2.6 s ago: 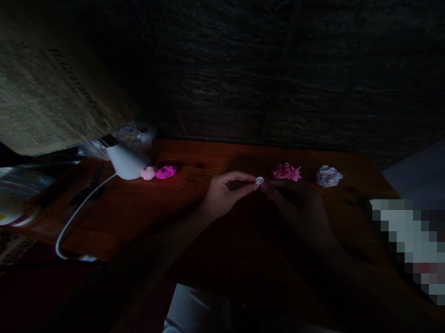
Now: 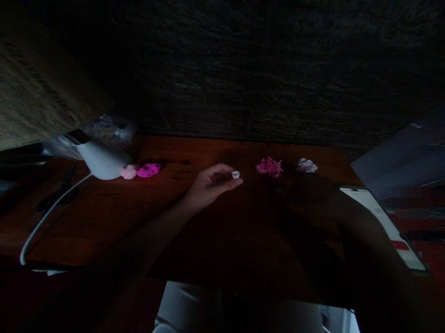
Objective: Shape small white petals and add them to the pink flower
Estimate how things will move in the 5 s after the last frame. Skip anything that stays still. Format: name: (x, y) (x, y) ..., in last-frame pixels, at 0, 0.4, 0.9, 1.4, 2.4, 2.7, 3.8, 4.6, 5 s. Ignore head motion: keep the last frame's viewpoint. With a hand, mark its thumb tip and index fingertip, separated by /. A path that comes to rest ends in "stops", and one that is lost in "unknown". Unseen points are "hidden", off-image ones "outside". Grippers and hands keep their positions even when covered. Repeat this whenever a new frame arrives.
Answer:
small white flower bud on a stem: (236, 175) (236, 176) (238, 178) (238, 180) (230, 173) (237, 177) (239, 179) (239, 178) (241, 185)
small lump of white clay: hidden (265, 189) (246, 186) (243, 187) (239, 182) (241, 185) (253, 199) stops
tiny white clay petal: hidden hidden hidden hidden (262, 170) (253, 175) hidden (255, 182) (259, 183)
left hand: (243, 183)/(235, 177) (246, 186)/(240, 180) (246, 187)/(239, 181) (246, 188)/(237, 183) (237, 181)/(226, 177) (245, 188)/(236, 183) (245, 187)/(238, 184) (245, 188)/(239, 184) (246, 196)/(242, 188)
right hand: (279, 193)/(278, 193) (264, 182)/(263, 181) (252, 189)/(247, 182) (247, 190)/(244, 187) (263, 172)/(258, 167) (255, 177)/(250, 172) (256, 191)/(252, 191) (251, 187)/(250, 182) (255, 176)/(252, 172)

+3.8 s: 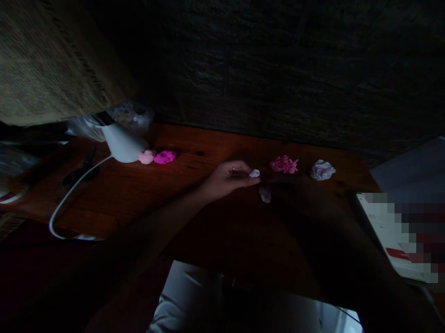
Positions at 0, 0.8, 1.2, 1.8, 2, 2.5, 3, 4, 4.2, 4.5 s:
small white flower bud on a stem: (254, 173) (256, 173) (257, 179) (255, 191) stops
tiny white clay petal: hidden (272, 178) (276, 179) (270, 173) (271, 171) (274, 167) (275, 168) (266, 163) (268, 165) (268, 166)
left hand: (261, 182)/(252, 178) (261, 183)/(255, 178) (262, 190)/(258, 183) (255, 197)/(257, 192) (255, 194)/(258, 184) (277, 184)/(277, 168) (278, 174)/(277, 167) (269, 166)/(265, 166) (272, 169)/(266, 171) (276, 170)/(268, 175)
right hand: (269, 187)/(264, 188) (268, 182)/(266, 177) (273, 171)/(268, 168) (266, 177)/(264, 172) (265, 178)/(260, 178) (274, 171)/(267, 174) (281, 171)/(272, 167) (280, 170)/(271, 169) (274, 169)/(270, 175) (274, 170)/(267, 168)

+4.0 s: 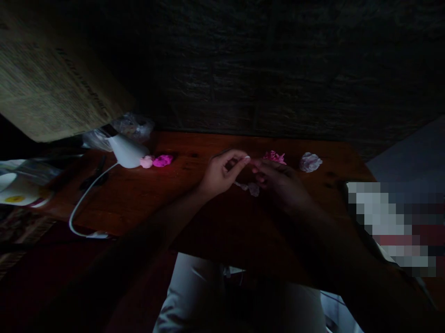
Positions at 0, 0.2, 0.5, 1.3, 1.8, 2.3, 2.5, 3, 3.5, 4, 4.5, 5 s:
left hand: (249, 161)/(248, 162) (252, 163)/(248, 166) (253, 164)/(250, 169) (255, 166)/(247, 174) (254, 164)/(246, 175) (255, 167)/(248, 176) (254, 165)/(248, 175) (252, 164)/(251, 172) (254, 165)/(249, 172) (253, 163)/(247, 171) (252, 163)/(246, 172) (253, 162)/(250, 172)

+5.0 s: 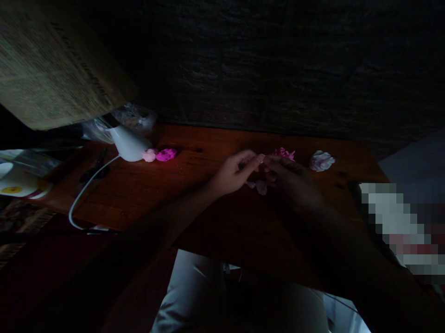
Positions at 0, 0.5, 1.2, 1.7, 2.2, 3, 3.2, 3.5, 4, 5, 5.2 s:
small white flower bud on a stem: (251, 184) (251, 184) (251, 184) (251, 184) (262, 183) (261, 183) (261, 173) (259, 162) (258, 167) (260, 160) (260, 160)
tiny white clay petal: (262, 157) (260, 159) (270, 158) (266, 162) (267, 160) (269, 161) (273, 156) (271, 155) (275, 157) (268, 156) (268, 156)
left hand: (264, 158)/(259, 169) (265, 163)/(256, 172) (248, 190)/(254, 182) (250, 189)/(251, 185) (259, 189)/(260, 182) (259, 194)/(260, 180) (260, 183)/(262, 172) (259, 171)/(262, 164) (262, 177)/(258, 168) (262, 170)/(258, 160) (261, 169)/(258, 159)
right hand: (263, 160)/(263, 163) (262, 161)/(259, 163) (271, 157)/(270, 154) (268, 160)/(269, 154) (270, 158)/(272, 154) (264, 166)/(266, 156) (269, 161)/(274, 155) (273, 156)/(273, 154) (272, 160)/(274, 153) (267, 161)/(269, 158) (268, 161)/(269, 157)

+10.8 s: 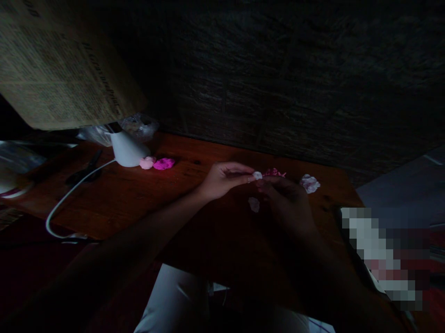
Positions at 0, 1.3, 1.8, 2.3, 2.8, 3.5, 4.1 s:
left hand: (255, 181)/(254, 173) (255, 179)/(252, 169) (257, 181)/(254, 172) (252, 176)/(250, 162) (257, 184)/(253, 170) (257, 183)/(257, 173) (257, 180)/(256, 176)
right hand: (259, 183)/(257, 182) (254, 184)/(252, 178) (257, 184)/(254, 176) (252, 188)/(249, 177) (254, 186)/(254, 178) stops

